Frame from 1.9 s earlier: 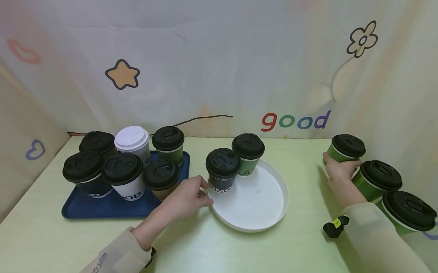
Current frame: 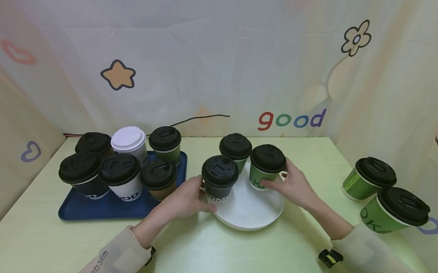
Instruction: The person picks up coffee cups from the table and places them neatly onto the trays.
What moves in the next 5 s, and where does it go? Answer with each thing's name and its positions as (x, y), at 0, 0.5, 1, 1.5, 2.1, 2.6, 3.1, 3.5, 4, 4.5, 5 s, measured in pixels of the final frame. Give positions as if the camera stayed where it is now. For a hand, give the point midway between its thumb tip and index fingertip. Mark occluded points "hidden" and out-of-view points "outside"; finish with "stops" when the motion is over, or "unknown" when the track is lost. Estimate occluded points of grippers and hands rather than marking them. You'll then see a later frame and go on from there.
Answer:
green paper cup with black lid: (266, 167) (264, 162) (262, 158) (262, 158) (253, 155) stops
green striped paper cup with black lid: (368, 178) (368, 178) (368, 178) (368, 178) (368, 178) (368, 178) (368, 178) (368, 178) (362, 169) (358, 166) (355, 163)
dark grey paper cup with black lid: (220, 179) (220, 180) (221, 181) (222, 182) (222, 184) (225, 188) stops
green paper cup with black lid: (235, 152) (234, 152) (232, 152) (230, 153) (230, 154) (226, 155) stops
right hand: (264, 168) (263, 165) (261, 162) (261, 162) (287, 168) (305, 186) (335, 182) (341, 181) (343, 176) (346, 172) (344, 163)

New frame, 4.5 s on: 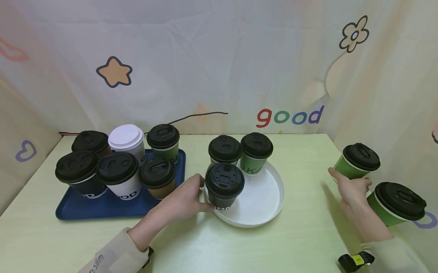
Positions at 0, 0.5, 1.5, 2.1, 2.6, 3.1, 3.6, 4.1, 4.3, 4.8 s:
green striped paper cup with black lid: (356, 162) (353, 160) (304, 154) (281, 169) (276, 171) (274, 167) stops
dark grey paper cup with black lid: (224, 186) (224, 187) (228, 189) (230, 191) (230, 191) (234, 193) (237, 195) stops
green paper cup with black lid: (224, 154) (225, 154) (222, 157) (221, 159) (221, 159) (220, 162) stops
left hand: (212, 194) (212, 194) (208, 188) (208, 190) (208, 189) (211, 184) stops
right hand: (344, 168) (342, 160) (296, 155) (276, 169) (271, 172) (271, 169) (287, 176) (314, 208) (329, 218) (364, 227)

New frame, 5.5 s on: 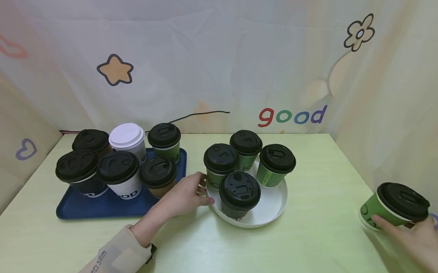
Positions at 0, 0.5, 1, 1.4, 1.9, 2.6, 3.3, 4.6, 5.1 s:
large green paper cup with black lid: (393, 206) (375, 199) (341, 191) (323, 189) (300, 190) (277, 190) stops
left hand: (213, 188) (213, 188) (213, 188) (213, 188) (213, 188) (213, 188) (213, 188) (200, 183) (211, 192)
right hand: (376, 200) (357, 192) (328, 190) (311, 190) (290, 192) (270, 194) (270, 195) (304, 171) (277, 199)

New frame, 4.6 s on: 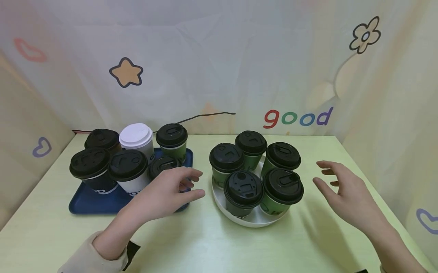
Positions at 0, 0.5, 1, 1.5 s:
green paper cup with black lid: (250, 150) (250, 150) (259, 149) (275, 146)
green striped paper cup with black lid: (281, 162) (281, 162) (290, 161) (306, 159)
large green paper cup with black lid: (280, 192) (280, 192) (287, 192) (305, 189)
round white tray: (252, 191) (252, 191) (260, 190) (276, 185)
dark grey paper cup with black lid: (243, 194) (243, 194) (249, 192) (268, 187)
green paper cup with black lid: (227, 164) (227, 164) (234, 162) (251, 159)
left hand: (206, 181) (217, 191) (226, 194) (242, 192)
right hand: (309, 172) (282, 199) (285, 200) (300, 198)

